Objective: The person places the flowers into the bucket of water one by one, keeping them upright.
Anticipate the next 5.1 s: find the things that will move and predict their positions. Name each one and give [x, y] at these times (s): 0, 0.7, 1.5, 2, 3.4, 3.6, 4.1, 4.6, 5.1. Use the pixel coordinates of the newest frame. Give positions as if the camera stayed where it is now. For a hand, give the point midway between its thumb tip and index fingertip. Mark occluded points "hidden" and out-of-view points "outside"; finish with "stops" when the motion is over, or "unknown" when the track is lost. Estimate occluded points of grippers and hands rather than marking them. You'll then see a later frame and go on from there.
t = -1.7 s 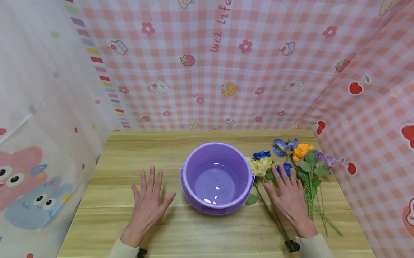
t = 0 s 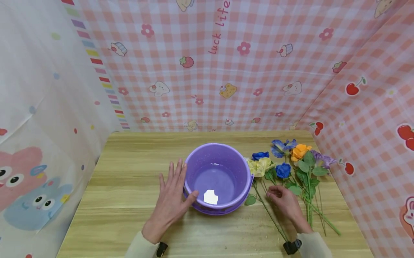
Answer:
yellow flower with thin stem: [260, 168] [260, 168] [269, 154] [275, 143] [282, 101] [281, 97] [263, 91] [234, 103] [216, 116]
right hand: [264, 189] [265, 194] [270, 180] [271, 171] [272, 138] [269, 136] [253, 132] [232, 139] [220, 149]

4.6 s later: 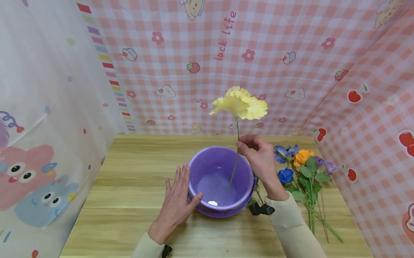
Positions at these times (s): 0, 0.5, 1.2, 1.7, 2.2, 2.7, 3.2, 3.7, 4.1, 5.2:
yellow flower with thin stem: [239, 107] [221, 119] [207, 133] [199, 137] [193, 140] [190, 143] [189, 146] [194, 145] stops
right hand: [236, 141] [224, 151] [216, 161] [211, 165] [208, 166] [208, 167] [207, 170] [216, 162] [236, 160] [264, 173]

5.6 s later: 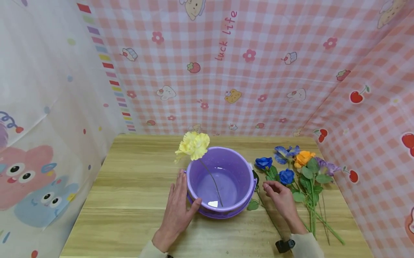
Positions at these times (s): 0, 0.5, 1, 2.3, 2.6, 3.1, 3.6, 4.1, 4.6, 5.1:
white rose with leafy stem: [250, 166] [250, 166] [250, 166] [250, 166] [251, 166] [250, 166] [250, 166] [250, 166] [250, 161] [259, 147]
right hand: [260, 180] [258, 187] [257, 190] [256, 193] [256, 192] [261, 198] [261, 204] [262, 204] [262, 199] [264, 187]

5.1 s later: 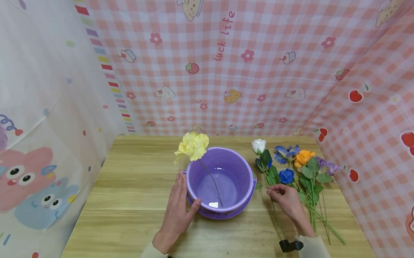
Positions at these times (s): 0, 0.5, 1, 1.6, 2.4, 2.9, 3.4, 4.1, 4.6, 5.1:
white rose with leafy stem: [259, 147] [267, 130] [270, 112] [271, 92] [247, 86] [228, 107] [221, 117] [211, 126] [207, 132] [205, 133]
right hand: [264, 187] [267, 173] [266, 159] [261, 147] [237, 144] [226, 157] [222, 165] [217, 169] [215, 173] [218, 169]

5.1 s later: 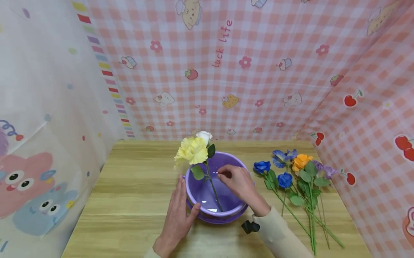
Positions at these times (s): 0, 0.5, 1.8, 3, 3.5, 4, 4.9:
orange rose with leafy stem: [301, 162] [301, 162] [301, 162] [301, 162] [303, 162] [303, 162] [310, 147]
right hand: [217, 173] [233, 170] [303, 183] [306, 198] [306, 200] [306, 200] [309, 190]

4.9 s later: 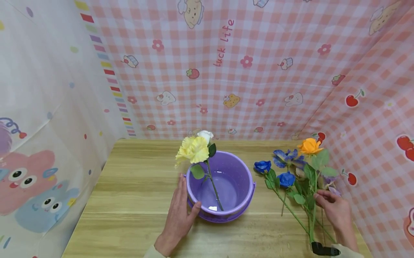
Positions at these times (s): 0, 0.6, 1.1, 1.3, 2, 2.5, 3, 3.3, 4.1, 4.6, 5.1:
orange rose with leafy stem: [310, 147] [313, 132] [318, 120] [317, 116] [312, 101] [288, 91] [261, 87] [243, 94] [216, 118] [211, 124] [207, 130]
right hand: [310, 190] [306, 179] [302, 171] [301, 168] [288, 159] [266, 153] [248, 148] [238, 150] [225, 165] [223, 170] [220, 171]

